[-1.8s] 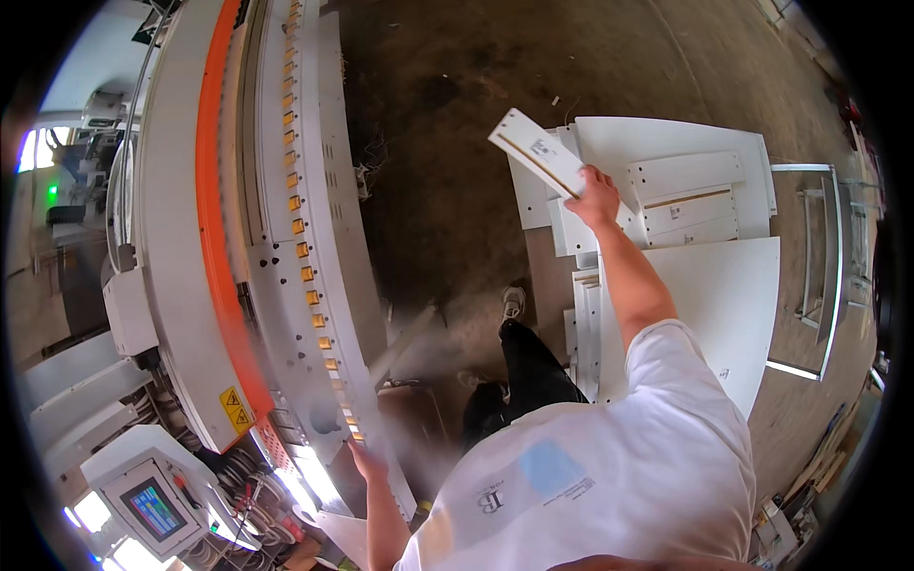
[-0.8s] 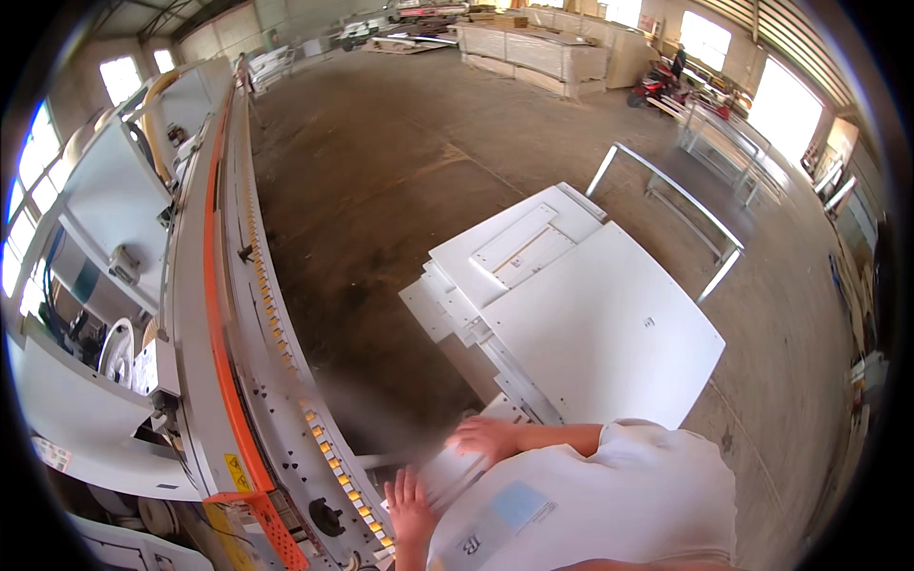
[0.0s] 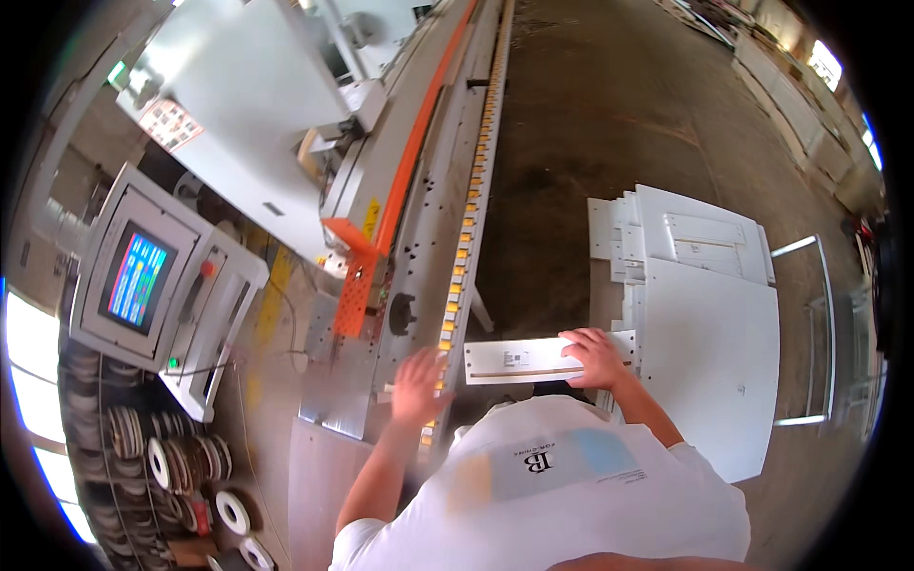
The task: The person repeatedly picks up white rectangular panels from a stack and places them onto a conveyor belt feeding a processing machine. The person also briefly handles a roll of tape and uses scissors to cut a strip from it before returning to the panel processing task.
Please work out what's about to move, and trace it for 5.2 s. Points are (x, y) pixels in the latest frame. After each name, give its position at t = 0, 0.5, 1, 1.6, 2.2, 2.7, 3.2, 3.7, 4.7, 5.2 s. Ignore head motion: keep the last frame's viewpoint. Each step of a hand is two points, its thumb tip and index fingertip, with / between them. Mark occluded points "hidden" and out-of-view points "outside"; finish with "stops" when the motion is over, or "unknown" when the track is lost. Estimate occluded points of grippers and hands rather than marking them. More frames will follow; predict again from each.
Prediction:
narrow white grooved panel: (543, 358) (508, 363) (415, 374) (345, 373) (345, 374) (351, 348) (363, 323) hidden hidden hidden
left hand: (453, 394)/(444, 359) (475, 411)/(470, 384) (409, 433)/(390, 413) (362, 400)/(342, 392) (357, 413)/(342, 408) (365, 379)/(350, 375) (400, 360)/(389, 350) (473, 543)/(470, 539) outside outside
right hand: (574, 378)/(567, 356) (514, 394)/(493, 367) (576, 320)/(571, 293) (555, 370)/(546, 350) (599, 374)/(595, 367) (578, 375)/(576, 362) (599, 414)/(600, 403) (552, 471)/(559, 468) outside outside

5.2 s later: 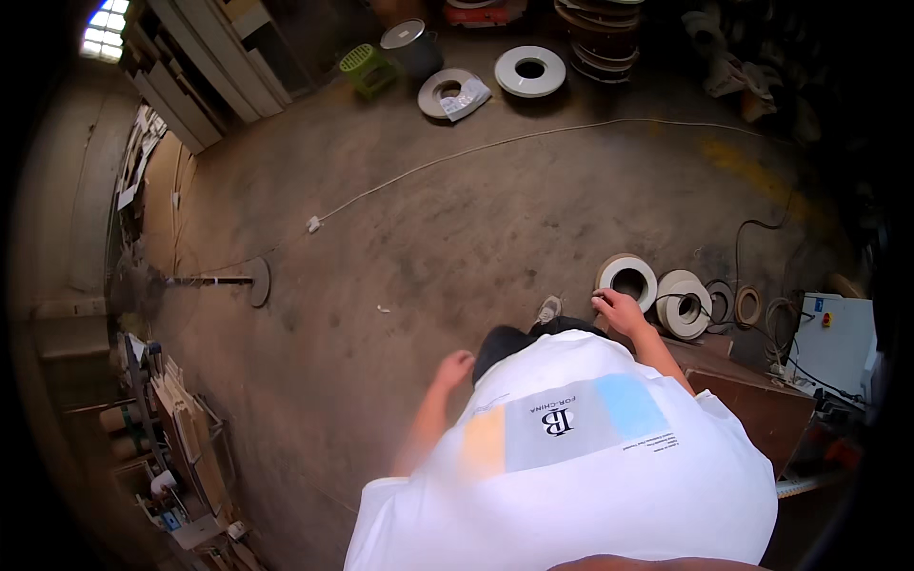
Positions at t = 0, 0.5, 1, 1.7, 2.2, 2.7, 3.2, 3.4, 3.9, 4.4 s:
white edge-banding tape roll: (530, 69) (530, 69) (530, 72) (528, 63) (615, 49) (696, 49) (785, 68) (816, 94) hidden hidden
left hand: (472, 359)/(471, 357) (495, 180)/(491, 183) (529, 104)/(529, 88) (533, 76)/(535, 82) (602, 56)/(592, 71) (711, 56)/(701, 67) (794, 74)/(784, 78) (822, 93)/(813, 96) unknown
right hand: (596, 300)/(597, 294) (570, 173)/(573, 168) (519, 106)/(517, 104) (547, 117)/(551, 128) (667, 152)/(656, 158) (772, 134)/(768, 138) (788, 198)/(781, 198) (817, 191)/(810, 192) unknown

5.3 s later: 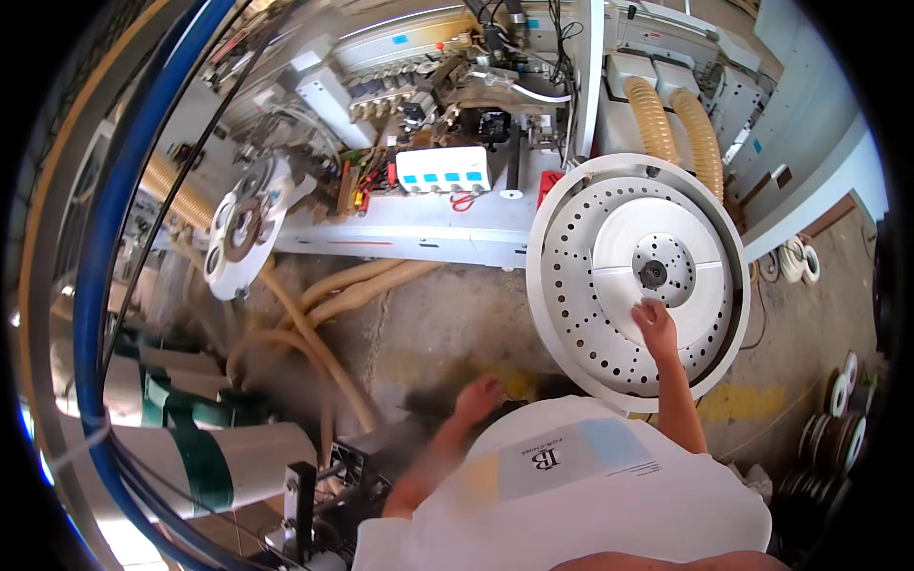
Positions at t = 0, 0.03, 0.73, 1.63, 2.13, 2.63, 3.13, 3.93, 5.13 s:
red-handled scissors: (463, 201) (463, 201) (463, 201) (488, 205) (609, 215) (617, 237) (623, 320) (501, 248) hidden
short white binding strip: (613, 270) (613, 270) (613, 270) (613, 270) (613, 270) (613, 270) (613, 270) (613, 270) (680, 236)
short white binding strip: (708, 264) (708, 264) (708, 264) (708, 264) (708, 264) (708, 264) (708, 264) (673, 331) hidden
left hand: (501, 389)/(496, 381) (495, 381)/(490, 373) (462, 290)/(461, 292) (479, 227)/(482, 225) (604, 227)/(586, 215) (611, 248)/(594, 231) (618, 330)/(607, 307) (511, 251)/(502, 258) (445, 282)/(429, 285)
right hand: (633, 316)/(642, 304) (629, 315)/(646, 296) (603, 297)/(637, 278) (589, 271)/(619, 264) (583, 269)/(612, 262) (563, 313)/(590, 307) (572, 320)/(586, 318) (668, 371)/(660, 379) (677, 237)/(674, 241)

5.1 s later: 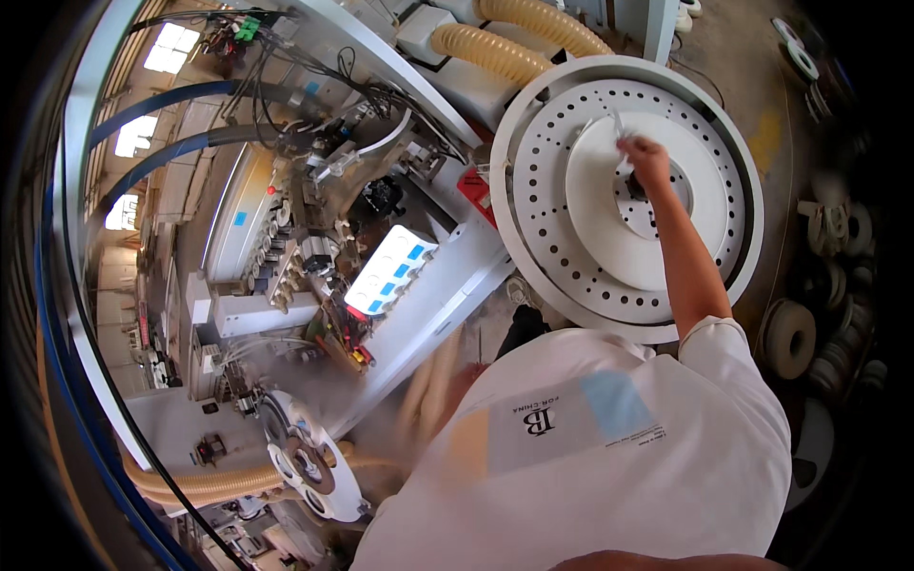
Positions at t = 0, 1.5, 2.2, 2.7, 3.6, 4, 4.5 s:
white edge-banding tape roll: (647, 200) (647, 200) (647, 200) (644, 198) (642, 193) (624, 190) (610, 187)
left hand: (490, 364)/(481, 377) (371, 288)/(374, 282) (406, 220)/(405, 208) (481, 193)/(484, 182) (476, 187)/(476, 186) (425, 178)/(429, 173) (416, 219)/(411, 216)
right hand: (621, 142)/(620, 145) (432, 226)/(439, 224) (547, 210)/(541, 198) (527, 186)/(528, 185) (522, 179)/(523, 174) (476, 181)/(474, 174) (462, 172)/(459, 170)

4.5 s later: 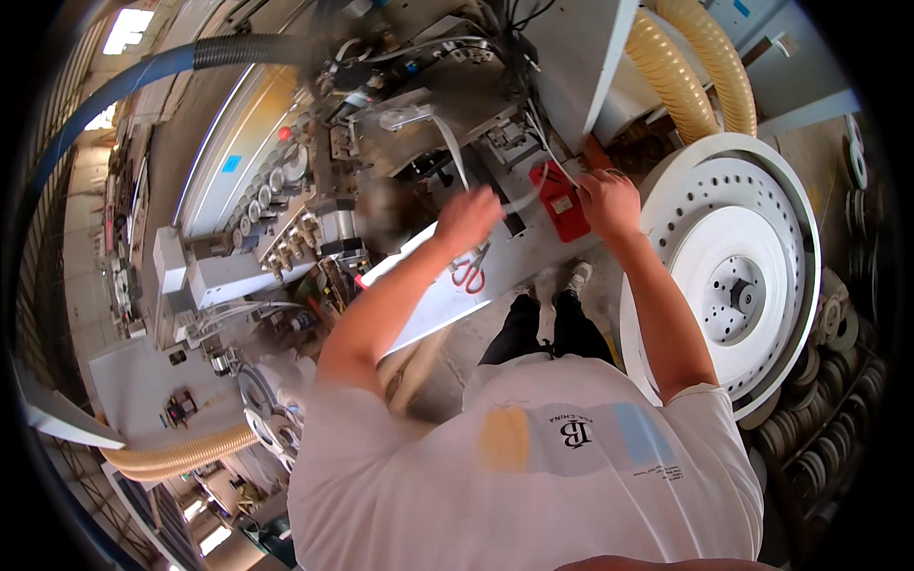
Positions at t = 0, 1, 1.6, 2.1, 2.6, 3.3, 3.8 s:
white edge-banding tape roll: (728, 297) (706, 248) (701, 196) hidden hidden hidden hidden
left hand: (496, 217)/(491, 212) (358, 207)/(336, 187) (358, 205)/(339, 186) (361, 207)/(343, 187) stops
right hand: (585, 191)/(579, 185) (462, 109)/(459, 105) (463, 105)/(463, 94) (477, 97)/(485, 91) (491, 93)/(499, 82) (500, 94)/(517, 85) (496, 84)/(512, 73)

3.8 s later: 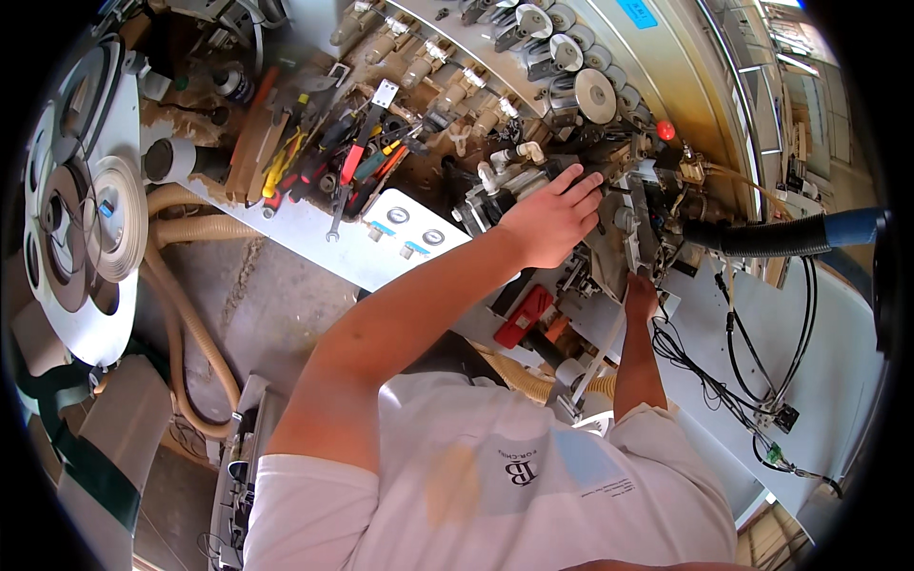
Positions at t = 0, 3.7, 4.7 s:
left hand: (573, 234)/(589, 211) (578, 433)/(575, 429) (629, 416)/(626, 413)
right hand: (630, 274)/(633, 277) (558, 491)/(554, 491) (632, 454)/(630, 454)

